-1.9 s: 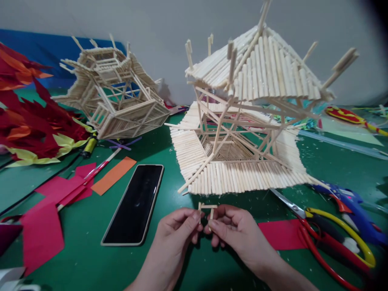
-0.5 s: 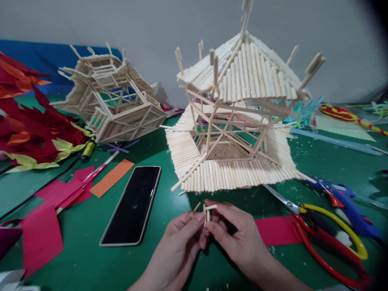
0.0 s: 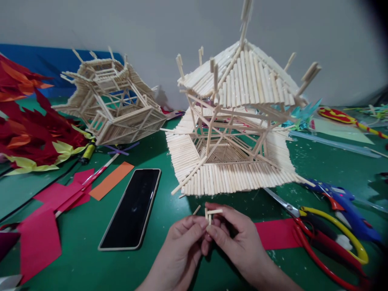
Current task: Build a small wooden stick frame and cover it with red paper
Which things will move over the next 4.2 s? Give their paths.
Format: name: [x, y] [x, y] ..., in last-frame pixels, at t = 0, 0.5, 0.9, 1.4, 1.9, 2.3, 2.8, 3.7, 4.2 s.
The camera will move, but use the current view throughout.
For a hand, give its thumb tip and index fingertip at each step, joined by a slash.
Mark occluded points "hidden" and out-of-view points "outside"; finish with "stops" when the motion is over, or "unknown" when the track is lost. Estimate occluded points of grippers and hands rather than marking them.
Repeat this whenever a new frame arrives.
L-shaped wooden stick frame piece: [210, 213] [206, 210] [206, 211] [207, 214] [209, 219] [209, 219] [202, 211] [195, 207] [190, 202]
short wooden stick: [210, 220] [207, 222] [212, 219] [209, 220] [210, 223] [209, 223] [213, 211] [208, 215] [217, 214]
left hand: [209, 222]/[211, 225] [207, 217]/[210, 221] [206, 218]/[210, 227] [207, 221]/[212, 229] [208, 224]/[215, 233] [210, 225]/[216, 237] [195, 214]/[200, 216] [189, 211]/[194, 214] [185, 209]/[187, 211]
right hand: [210, 228]/[206, 211] [205, 241]/[208, 204] [211, 232]/[210, 205] [210, 234]/[209, 207] [209, 239]/[209, 209] [209, 238]/[208, 209] [213, 223]/[213, 202] [212, 225]/[208, 206] [214, 221]/[210, 201]

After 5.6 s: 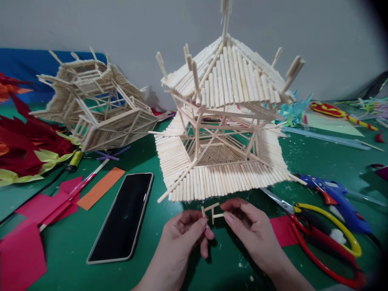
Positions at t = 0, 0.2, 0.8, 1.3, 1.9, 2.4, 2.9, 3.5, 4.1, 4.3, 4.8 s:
left hand: [208, 216]/[210, 220] [207, 218]/[208, 222] [207, 221]/[206, 225] [207, 221]/[206, 224] [210, 224]/[208, 225] [211, 225]/[210, 227] [212, 224]/[211, 226] [212, 227]/[209, 228] [213, 223]/[210, 225] [213, 224]/[210, 226] [211, 224]/[208, 228]
right hand: [227, 213]/[222, 210] [224, 216]/[222, 215] [220, 221]/[220, 220] [213, 224]/[213, 223] [215, 220]/[214, 223] stops

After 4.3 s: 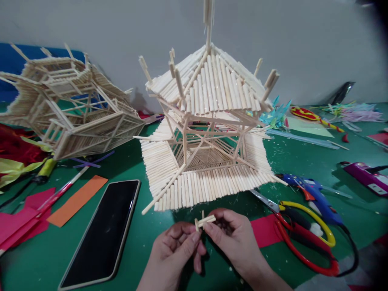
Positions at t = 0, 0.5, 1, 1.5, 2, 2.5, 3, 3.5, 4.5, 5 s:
short wooden stick: [207, 221] [208, 222] [209, 222] [213, 223] [211, 232] stops
right hand: [205, 225]/[205, 225] [205, 225]/[205, 227] [206, 225]/[205, 227] [209, 223]/[209, 228] [210, 221]/[209, 226] [208, 222]/[209, 230] [209, 221]/[209, 230] [208, 224]/[208, 232] [209, 225]/[208, 230] [207, 227]/[206, 234]

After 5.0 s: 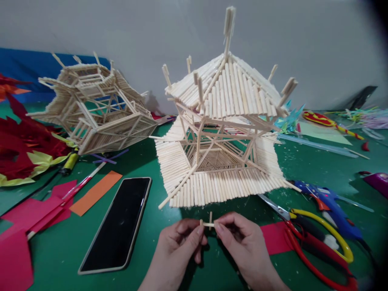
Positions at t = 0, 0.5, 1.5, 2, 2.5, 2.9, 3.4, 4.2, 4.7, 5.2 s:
L-shaped wooden stick frame piece: [206, 225] [206, 225] [205, 226] [210, 222] [208, 223] [208, 225] [204, 218] [203, 216] [205, 219] [207, 225]
right hand: [216, 227]/[215, 234] [216, 227]/[214, 235] [215, 227]/[213, 235] [221, 220]/[220, 229] [230, 213]/[222, 213] [219, 225]/[215, 227] [236, 215]/[231, 207] [226, 239]/[224, 246] [222, 225]/[218, 220] [218, 229]/[212, 228]

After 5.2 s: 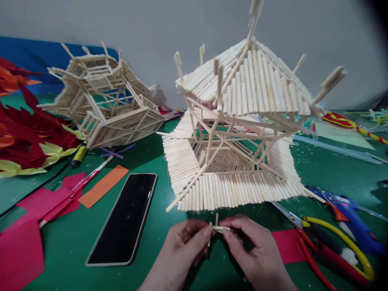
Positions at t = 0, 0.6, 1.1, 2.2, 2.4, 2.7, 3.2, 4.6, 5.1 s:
L-shaped wooden stick frame piece: [214, 228] [214, 227] [214, 229] [214, 227] [214, 228] [213, 231] [213, 230] [222, 225] [220, 228]
short wooden stick: [221, 231] [221, 231] [221, 237] [222, 235] [221, 236] [219, 239] [218, 238] [232, 233] [230, 235]
left hand: [213, 226]/[214, 236] [213, 226]/[215, 236] [212, 229]/[215, 237] [210, 226]/[214, 239] [210, 224]/[214, 232] [209, 226]/[212, 233] [210, 226]/[213, 235] [213, 230]/[217, 235] [221, 237]/[219, 243]
right hand: [226, 233]/[219, 231] [228, 233]/[221, 233] [226, 236]/[221, 240] [227, 233]/[221, 237] [226, 234]/[220, 239] [224, 237]/[219, 241] [224, 237]/[220, 244] [236, 229]/[230, 232] [232, 230]/[227, 234]

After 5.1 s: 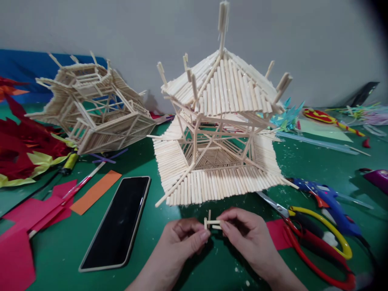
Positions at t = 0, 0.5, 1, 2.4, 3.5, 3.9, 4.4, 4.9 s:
L-shaped wooden stick frame piece: [210, 222] [206, 216] [207, 219] [208, 218] [206, 214] [206, 215] [204, 215] [204, 212]
left hand: [210, 230]/[209, 237] [206, 225]/[205, 233] [209, 228]/[207, 231] [206, 224]/[209, 232] [206, 221]/[210, 228] [206, 223]/[209, 229] [206, 224]/[207, 230] [204, 221]/[207, 229]
right hand: [220, 223]/[216, 228] [219, 226]/[217, 234] [216, 226]/[215, 232] [212, 225]/[206, 221] [215, 223]/[211, 224] [214, 222]/[211, 225] [212, 227]/[209, 226] [214, 221]/[211, 224]

